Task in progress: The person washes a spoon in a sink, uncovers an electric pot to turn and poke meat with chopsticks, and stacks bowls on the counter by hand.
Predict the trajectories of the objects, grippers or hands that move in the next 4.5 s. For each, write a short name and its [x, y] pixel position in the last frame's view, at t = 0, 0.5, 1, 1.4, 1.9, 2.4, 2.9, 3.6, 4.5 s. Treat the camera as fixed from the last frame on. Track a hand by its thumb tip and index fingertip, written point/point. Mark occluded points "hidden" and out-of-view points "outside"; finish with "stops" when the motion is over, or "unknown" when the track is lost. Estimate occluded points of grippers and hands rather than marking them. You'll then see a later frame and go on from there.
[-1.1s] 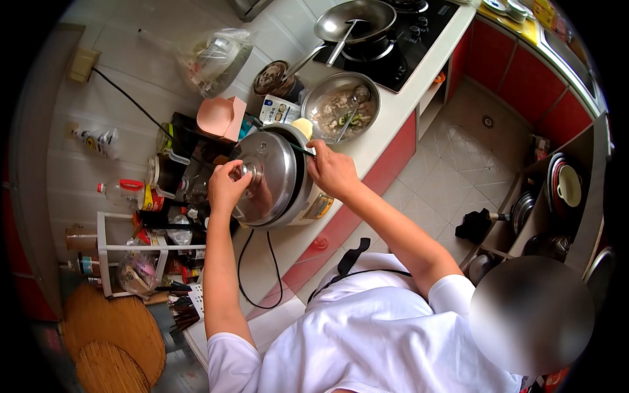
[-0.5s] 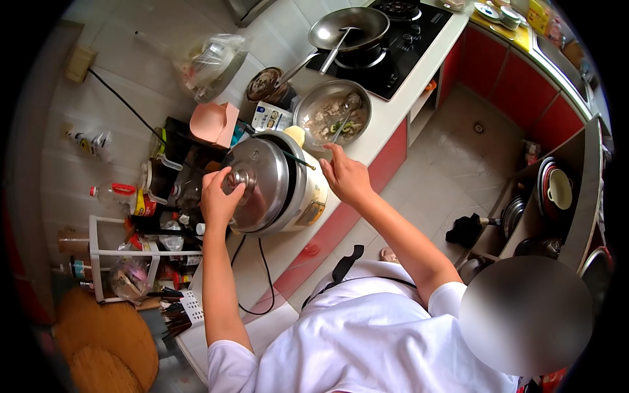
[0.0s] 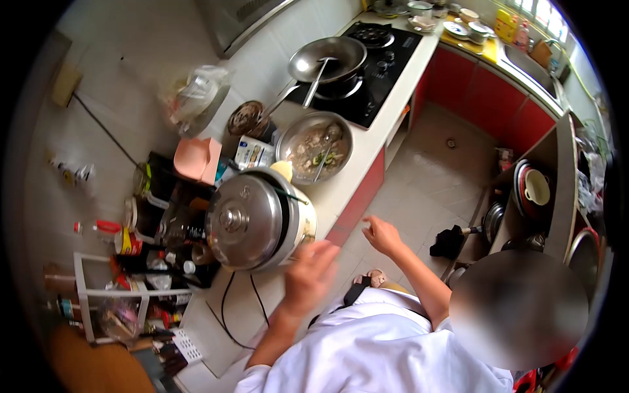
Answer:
left hand: [332, 266]/[336, 250] [403, 225]/[409, 209] [438, 161]/[439, 150] [455, 110]/[452, 104] [446, 85]/[442, 84] [444, 75]/[441, 73] [460, 45]/[455, 43] [464, 13]/[461, 14] [458, 9]/[458, 13]
right hand: [364, 230]/[366, 220] [425, 222]/[424, 215] [475, 175]/[473, 170] [491, 154]/[489, 153] [490, 104]/[489, 103] [488, 73]/[487, 73] [503, 58]/[501, 58] [493, 19]/[490, 22] [475, 20]/[475, 22]

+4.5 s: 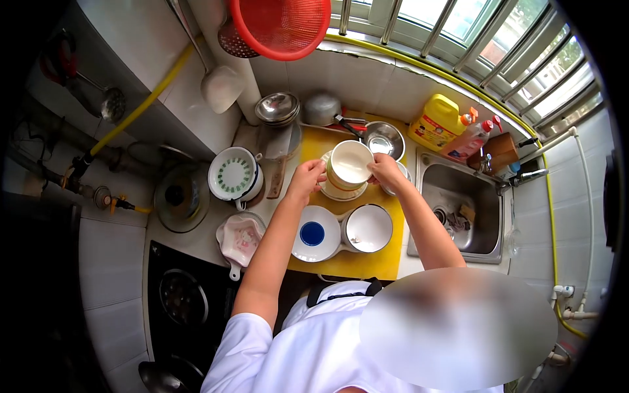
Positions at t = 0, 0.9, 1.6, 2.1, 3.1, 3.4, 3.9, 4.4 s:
pink bowl with white interior: [351, 163] [414, 163] [416, 170] [462, 228] [487, 188] [394, 166] [341, 183] [339, 187]
stack of yellow-green and orange plastic bowls: [340, 182] [348, 169] [346, 169] [370, 154] [427, 142] [357, 131] [347, 164] [347, 167]
left hand: [324, 162]/[325, 163] [327, 165]/[320, 159] [336, 170]/[329, 162] [355, 153]/[349, 142] [413, 141]/[406, 131] [342, 134]/[338, 124] [335, 166]/[333, 159] [333, 166]/[322, 158]
right hand: [368, 165]/[366, 165] [420, 178]/[416, 173] [421, 189]/[418, 179] [459, 242]/[455, 232] [485, 199]/[481, 188] [407, 173]/[403, 159] [359, 164]/[355, 166] [363, 161]/[362, 156]

